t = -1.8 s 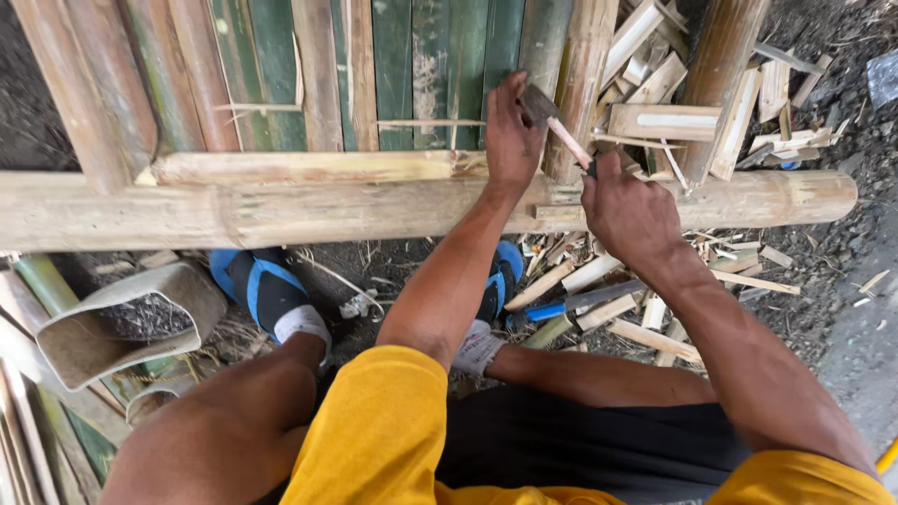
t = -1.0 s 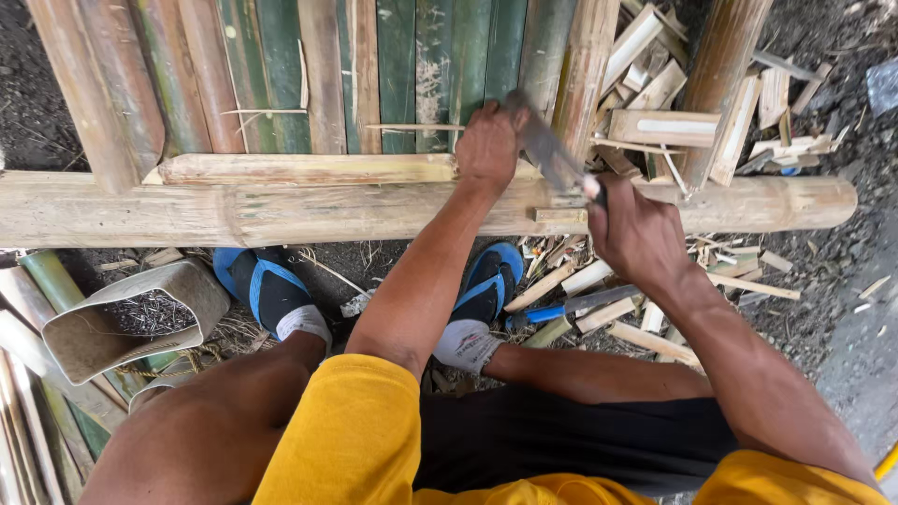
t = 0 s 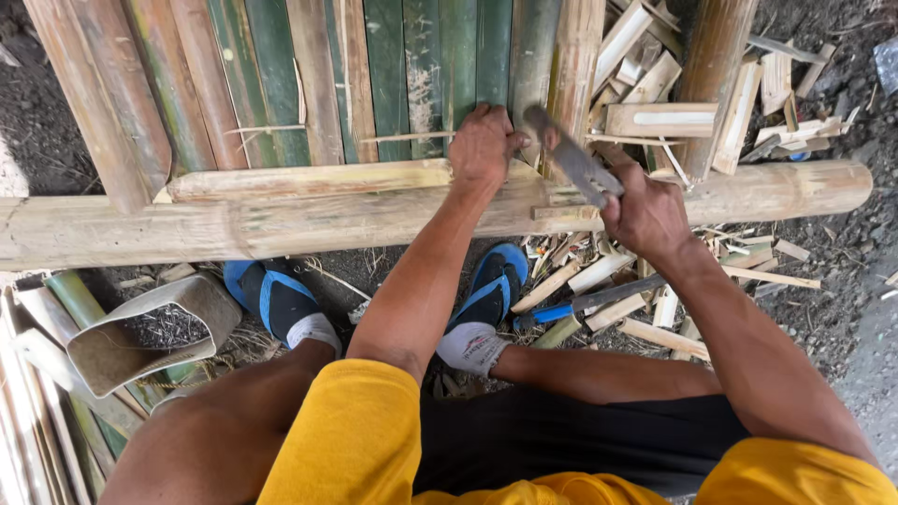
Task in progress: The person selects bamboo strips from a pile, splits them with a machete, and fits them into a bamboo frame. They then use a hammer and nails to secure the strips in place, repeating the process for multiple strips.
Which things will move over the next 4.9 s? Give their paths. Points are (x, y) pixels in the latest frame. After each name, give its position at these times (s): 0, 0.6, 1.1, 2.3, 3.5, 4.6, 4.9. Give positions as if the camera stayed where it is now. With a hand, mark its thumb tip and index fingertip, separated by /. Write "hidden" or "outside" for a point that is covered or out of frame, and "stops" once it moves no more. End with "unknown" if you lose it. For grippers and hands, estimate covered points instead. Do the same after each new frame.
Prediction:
claw hammer: (589, 171) (592, 150) (642, 309) (675, 334) stops
machete with blue handle: (596, 297) (596, 297) (596, 297) (642, 282) (700, 240) (697, 212) (714, 233)
short pale bamboo strip: (570, 213) (570, 213) (570, 213) (606, 187) (605, 181) (597, 187) (597, 192)
left hand: (531, 144)/(504, 135) (530, 140)/(505, 130) (482, 110)/(478, 113) (597, 206)/(607, 185) (595, 207)/(602, 186) (601, 209)/(613, 185) (603, 204)/(615, 186)
right hand: (615, 183)/(616, 161) (609, 178)/(625, 180) (632, 325)/(635, 329) (587, 281)/(609, 287) (649, 271)/(644, 270) (645, 235)/(643, 235) (662, 246)/(659, 247)

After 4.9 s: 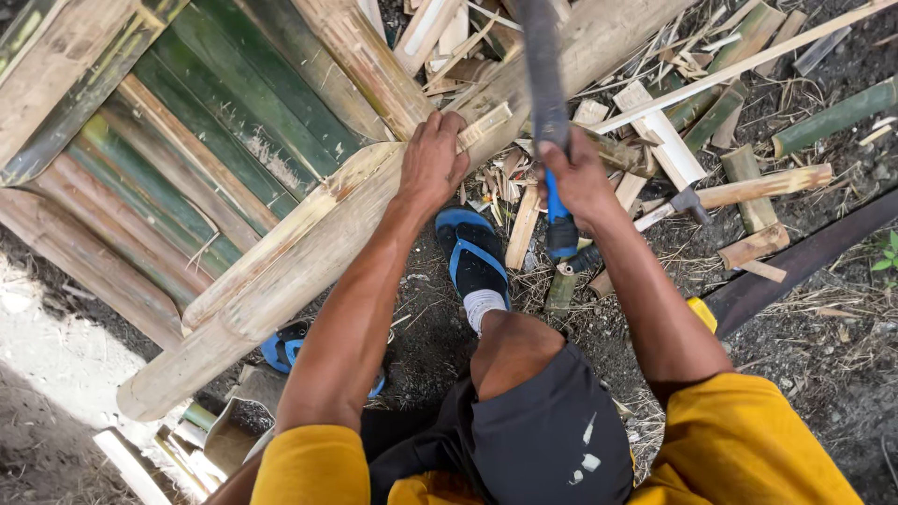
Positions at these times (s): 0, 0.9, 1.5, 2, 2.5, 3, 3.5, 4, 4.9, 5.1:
claw hammer: (651, 217) (658, 229) (443, 223) (450, 219) (459, 197) (430, 217) (410, 195) (574, 272) (555, 323) (555, 323)
machete with blue handle: (549, 105) (563, 163) stops
short pale bamboo strip: (477, 130) (406, 240) (390, 235) (358, 252) (400, 296) (374, 241) (379, 244) (468, 284) (723, 320) (694, 318)
left hand: (458, 151)/(456, 127) (412, 212)/(425, 210) (412, 214)/(423, 213) (371, 213)/(379, 208) (417, 254)/(418, 247) (419, 224)/(417, 229) (422, 215)/(425, 224) (468, 240)/(459, 220) (391, 259)/(393, 249) (407, 255)/(411, 246)
right hand: (541, 146)/(548, 146) (643, 222)/(645, 226) (455, 224)/(464, 225) (453, 232)/(470, 226) (452, 218)/(463, 205) (451, 220)/(456, 203) (441, 196)/(448, 182) (568, 273)/(583, 257) (638, 281)/(675, 276) (574, 237)/(587, 231)

